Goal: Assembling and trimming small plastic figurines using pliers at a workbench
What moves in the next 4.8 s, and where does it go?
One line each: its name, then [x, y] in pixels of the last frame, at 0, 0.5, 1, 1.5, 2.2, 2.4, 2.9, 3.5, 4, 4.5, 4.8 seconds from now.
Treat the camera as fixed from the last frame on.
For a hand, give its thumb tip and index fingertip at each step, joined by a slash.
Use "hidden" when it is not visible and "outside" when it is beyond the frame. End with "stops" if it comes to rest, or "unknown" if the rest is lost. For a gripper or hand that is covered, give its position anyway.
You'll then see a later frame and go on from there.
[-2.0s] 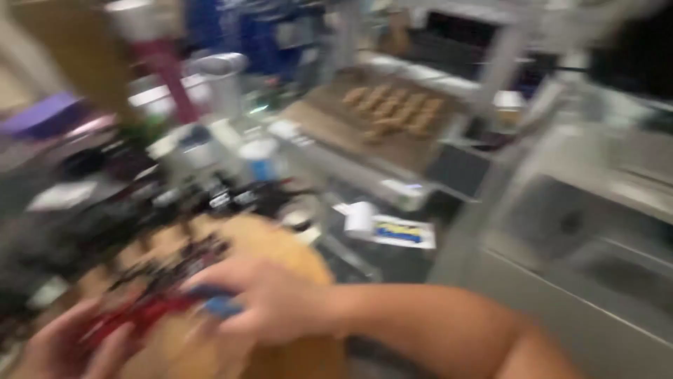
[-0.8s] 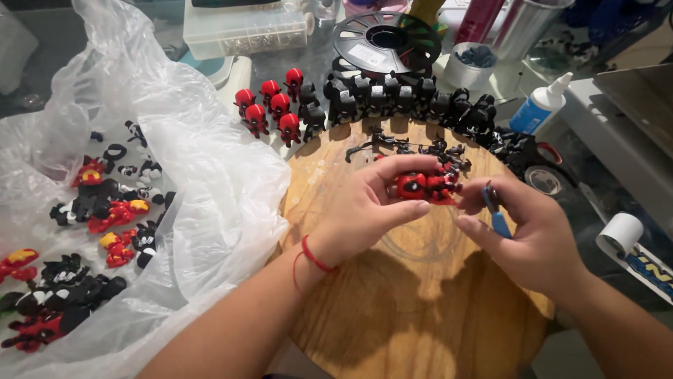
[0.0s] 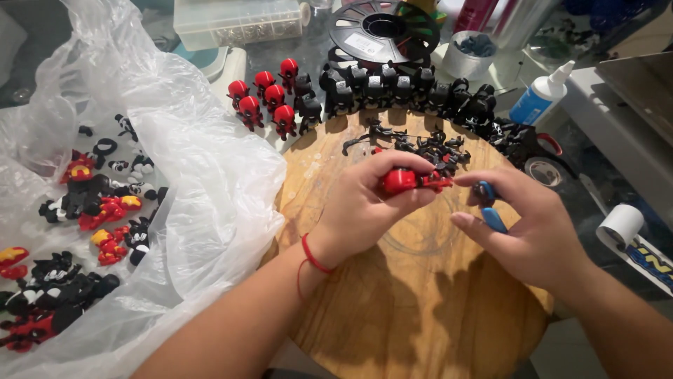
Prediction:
blue-handled cutting pliers: [489, 207] [479, 212] [484, 207] [481, 212] [482, 209] [481, 205] [480, 211] [461, 226] [465, 202] [471, 198] [467, 208]
red and black Deadpool figurine: [412, 181] [416, 196] [415, 197] [419, 199] [419, 199] [419, 195] [424, 202] [365, 154] [421, 210] [409, 190] [409, 190]
left hand: [432, 194]/[431, 171] [434, 203]/[439, 185] [431, 196]/[440, 185] [438, 207]/[444, 187] [442, 211]/[440, 192] [444, 211]/[438, 194] [439, 218]/[442, 218] [377, 162]/[367, 169] [419, 204]/[440, 197] [409, 184]/[426, 172] [406, 182]/[427, 171]
right hand: [454, 218]/[456, 184] [451, 226]/[460, 172] [472, 192]/[478, 162] [468, 197]/[474, 166] [465, 202]/[469, 178] [462, 200]/[471, 177] [464, 196]/[473, 185] [448, 214]/[454, 202] [461, 207]/[462, 166] [464, 214]/[480, 147] [454, 223]/[481, 190]

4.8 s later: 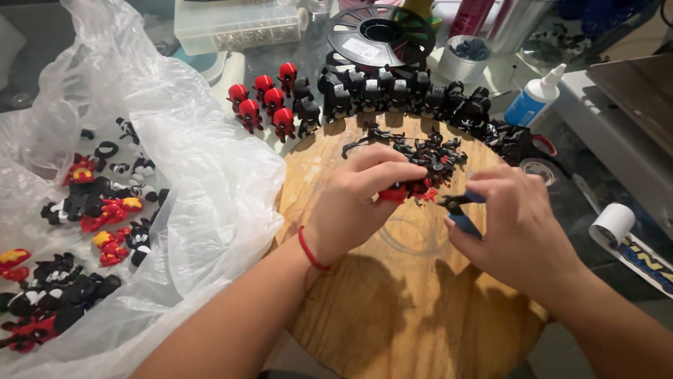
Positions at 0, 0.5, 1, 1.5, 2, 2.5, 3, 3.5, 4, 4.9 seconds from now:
blue-handled cutting pliers: [462, 208] [461, 209] [462, 211] [462, 209] [463, 197] [474, 196] [458, 215] [451, 215] [451, 210] [469, 193]
red and black Deadpool figurine: [405, 191] [404, 196] [404, 203] [410, 199] [392, 179] [396, 187] [407, 200] [412, 205] [413, 200] [394, 180]
left hand: [402, 183]/[422, 172] [405, 189]/[423, 178] [413, 202]/[423, 189] [434, 214]/[428, 197] [415, 193]/[411, 173] [420, 193]/[421, 175] [426, 206]/[427, 186] [427, 209]/[434, 192] [436, 216]/[435, 193] [417, 192]/[415, 168]
right hand: [450, 223]/[474, 191] [453, 211]/[460, 183] [456, 209]/[456, 189] [449, 200]/[460, 185] [453, 198]/[457, 173] [461, 194]/[474, 166] [441, 217]/[452, 188] [439, 216]/[445, 194] [442, 205]/[450, 190] [455, 196]/[466, 164]

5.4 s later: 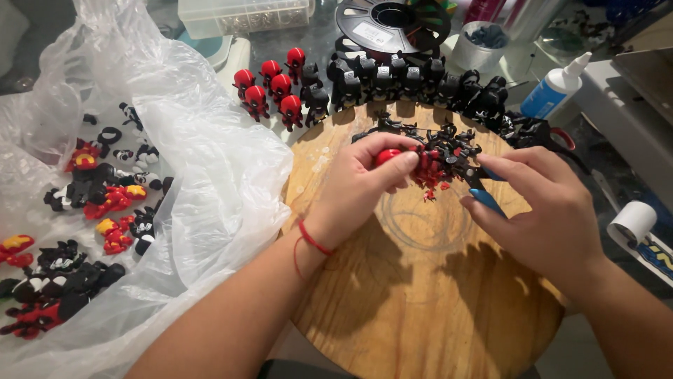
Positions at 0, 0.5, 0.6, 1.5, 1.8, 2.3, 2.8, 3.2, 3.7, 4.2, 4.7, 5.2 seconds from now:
blue-handled cutting pliers: [482, 186] [435, 257] [442, 253] stops
red and black Deadpool figurine: [403, 160] [401, 152] [403, 158] [445, 186] [443, 187] [439, 194] [446, 188] [434, 185] [432, 188] [429, 189] [428, 180] [428, 182]
left hand: [413, 158]/[419, 149] [409, 155]/[413, 139] [421, 170]/[426, 145] [447, 200]/[451, 178] [447, 198]/[444, 173] [424, 164]/[427, 167] [452, 204]/[451, 182] [447, 200]/[448, 168] [450, 208]/[449, 175] [449, 202]/[451, 183] [443, 193]/[441, 175] [444, 194]/[442, 175]
right hand: [465, 197]/[478, 158] [425, 289]/[412, 239] [433, 262]/[426, 206] [458, 202]/[455, 185] [457, 200]/[455, 184] [455, 212]/[452, 193] [460, 200]/[455, 194] [459, 208]/[459, 195] [461, 204]/[465, 198] [457, 203]/[463, 201] [452, 211]/[459, 186] [451, 208]/[460, 184]

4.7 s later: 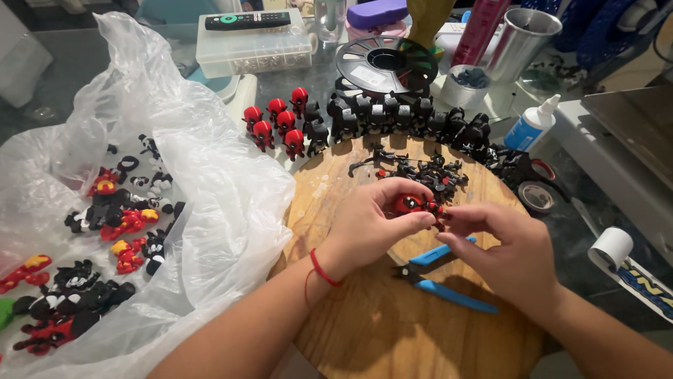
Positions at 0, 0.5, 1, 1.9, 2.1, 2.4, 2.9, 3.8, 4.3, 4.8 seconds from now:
red and black Deadpool figurine: [420, 206] [419, 208] [435, 216] [437, 214] [438, 213] [439, 208] [433, 203] [252, 156] [272, 145] [273, 152]
left hand: [433, 218]/[431, 202] [434, 219]/[432, 202] [443, 237]/[441, 204] [436, 218]/[435, 195] [436, 219]/[435, 196] [438, 227]/[438, 188] [442, 222]/[443, 197] [263, 167]/[256, 159] [282, 156]/[275, 146] [272, 152]/[262, 137]
right hand: [442, 235]/[448, 212] [441, 232]/[448, 210] [452, 230]/[452, 220] [449, 225]/[444, 222] [454, 221]/[449, 219] [457, 218]/[454, 217] [437, 236]/[452, 206] [451, 221]/[450, 206] stops

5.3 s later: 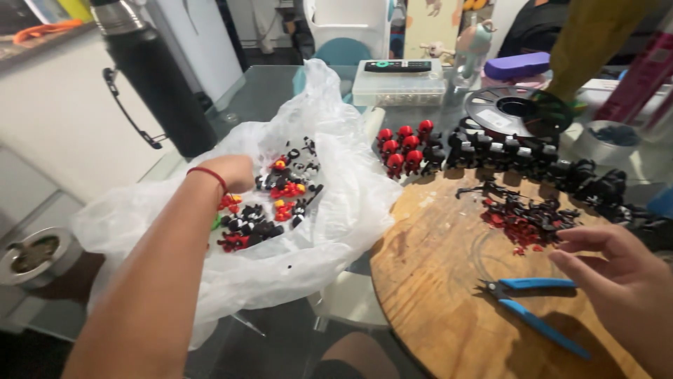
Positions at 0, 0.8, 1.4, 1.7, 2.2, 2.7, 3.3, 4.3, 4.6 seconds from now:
red and black Deadpool figurine: hidden hidden hidden [309, 152] [533, 243] [535, 232] [532, 236] [525, 235] [526, 236]
left hand: [241, 181]/[240, 186] [244, 166]/[256, 155] [251, 154]/[244, 158] [305, 165]/[308, 160] [517, 246]/[557, 236] [534, 234]/[536, 221] [527, 232]/[525, 232] [535, 250]/[528, 217] [535, 252]/[533, 218]
right hand: [557, 254]/[563, 239] [563, 251]/[569, 234] [557, 256]/[558, 241] [554, 262]/[550, 253] [556, 259]/[546, 246] [551, 259]/[564, 252] [546, 270]/[560, 261] [550, 266]/[553, 257] [544, 266]/[552, 257]

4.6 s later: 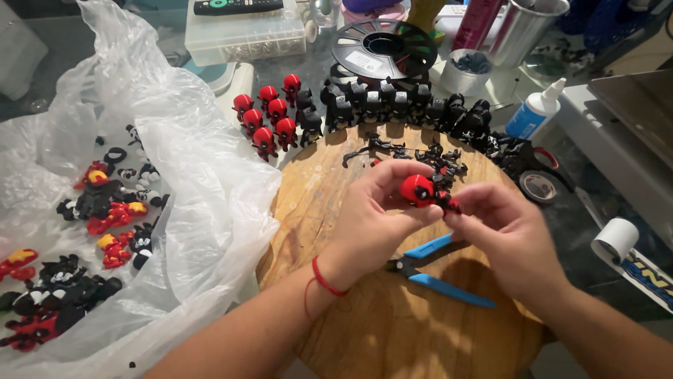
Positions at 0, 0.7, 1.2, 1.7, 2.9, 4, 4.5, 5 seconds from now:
red and black Deadpool figurine: [427, 194] [425, 187] [426, 196] [442, 200] [373, 104] hidden hidden hidden
left hand: [440, 213]/[430, 175] [427, 194]/[407, 154] [436, 210]/[422, 167] [443, 216]/[427, 177] [377, 111]/[379, 95] [254, 93]/[242, 90] [243, 91]/[239, 85] [239, 92]/[238, 80]
right hand: [448, 220]/[453, 208] [476, 194]/[467, 172] [448, 218]/[442, 189] [460, 216]/[462, 204] [448, 213]/[438, 192] [454, 218]/[446, 205] stops

